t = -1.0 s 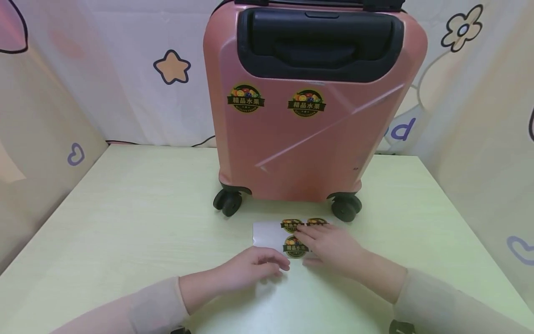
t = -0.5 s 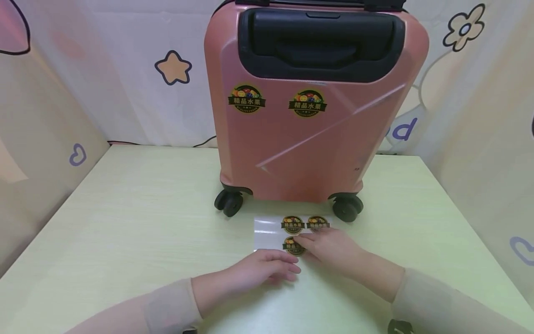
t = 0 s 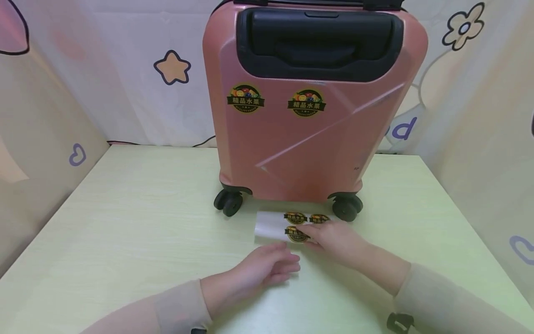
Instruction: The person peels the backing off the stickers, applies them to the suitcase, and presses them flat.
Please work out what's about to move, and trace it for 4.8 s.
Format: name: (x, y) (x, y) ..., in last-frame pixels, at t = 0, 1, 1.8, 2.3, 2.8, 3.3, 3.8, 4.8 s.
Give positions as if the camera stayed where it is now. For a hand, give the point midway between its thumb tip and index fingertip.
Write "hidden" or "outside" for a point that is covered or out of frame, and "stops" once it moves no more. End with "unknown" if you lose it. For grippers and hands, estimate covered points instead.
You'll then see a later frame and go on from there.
round fruit sticker: (297, 234) (299, 227) (296, 223) (296, 221) (302, 215) (304, 213) (298, 216) (288, 195)
left hand: (290, 243) (293, 231) (294, 228) (290, 232) (288, 234) (290, 242) (289, 225) (279, 201)
right hand: (302, 232) (297, 230) (295, 229) (298, 224) (306, 210) (310, 207) (302, 210) (298, 211)

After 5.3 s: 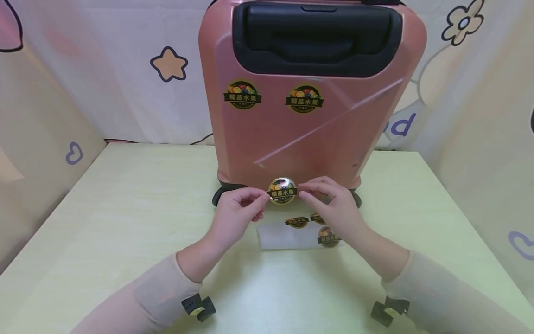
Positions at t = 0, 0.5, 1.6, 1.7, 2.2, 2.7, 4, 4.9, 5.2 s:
round fruit sticker: (282, 191) (281, 190) (275, 156) (274, 154) (271, 141) (270, 136) stops
left hand: (272, 198) (270, 194) (228, 143) (230, 140) (236, 128) (236, 124) (236, 118) (233, 109) (259, 130)
right hand: (300, 191) (298, 193) (294, 162) (293, 160) (289, 150) stops

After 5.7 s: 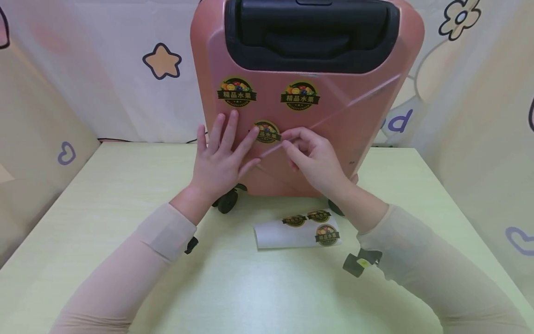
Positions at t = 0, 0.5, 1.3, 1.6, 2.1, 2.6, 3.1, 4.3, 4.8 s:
left hand: (262, 146) (261, 157) (259, 159) (263, 144) (268, 148) (265, 154) (263, 137) (260, 106) (252, 99)
right hand: (283, 144) (284, 144) (285, 145) (284, 145) (284, 145) (288, 142) (309, 75) stops

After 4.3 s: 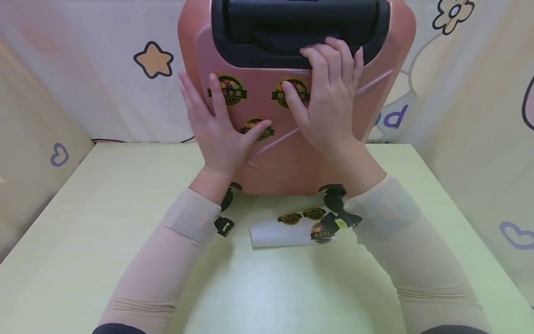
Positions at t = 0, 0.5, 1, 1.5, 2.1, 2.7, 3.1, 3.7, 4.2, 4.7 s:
left hand: (249, 104) (242, 97) (241, 100) (261, 117) (257, 114) (254, 115) (244, 117) (233, 114) (240, 122) (237, 119)

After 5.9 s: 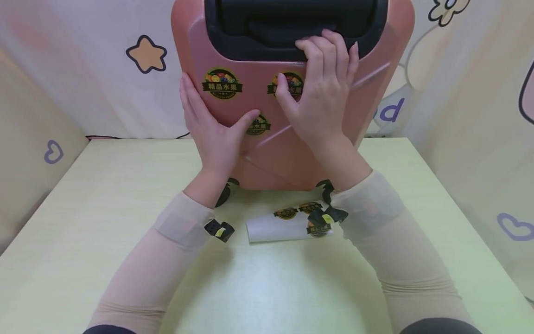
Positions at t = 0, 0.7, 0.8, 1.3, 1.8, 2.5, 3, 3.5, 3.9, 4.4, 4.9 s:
left hand: (226, 96) (253, 110) (256, 111) (244, 100) (244, 106) (228, 103) (244, 113) (229, 109) (241, 118) (228, 113) (225, 113)

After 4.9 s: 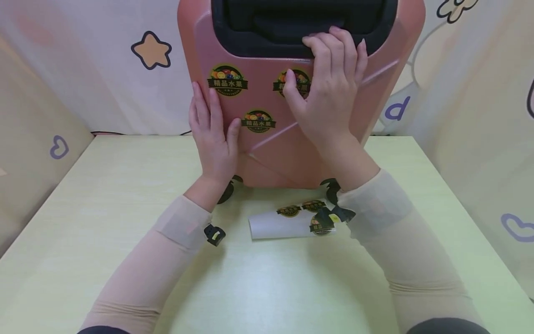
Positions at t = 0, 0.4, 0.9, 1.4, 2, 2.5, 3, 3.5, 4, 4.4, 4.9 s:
left hand: (232, 110) (227, 111) (231, 144) (258, 186) (275, 210) (278, 208) (282, 212) (279, 214) (284, 218) (285, 219) (285, 223)
right hand: (298, 60) (299, 76) (290, 166) (294, 205) (291, 209) (289, 212) (288, 214) (288, 218) (290, 218) (291, 221) (291, 225)

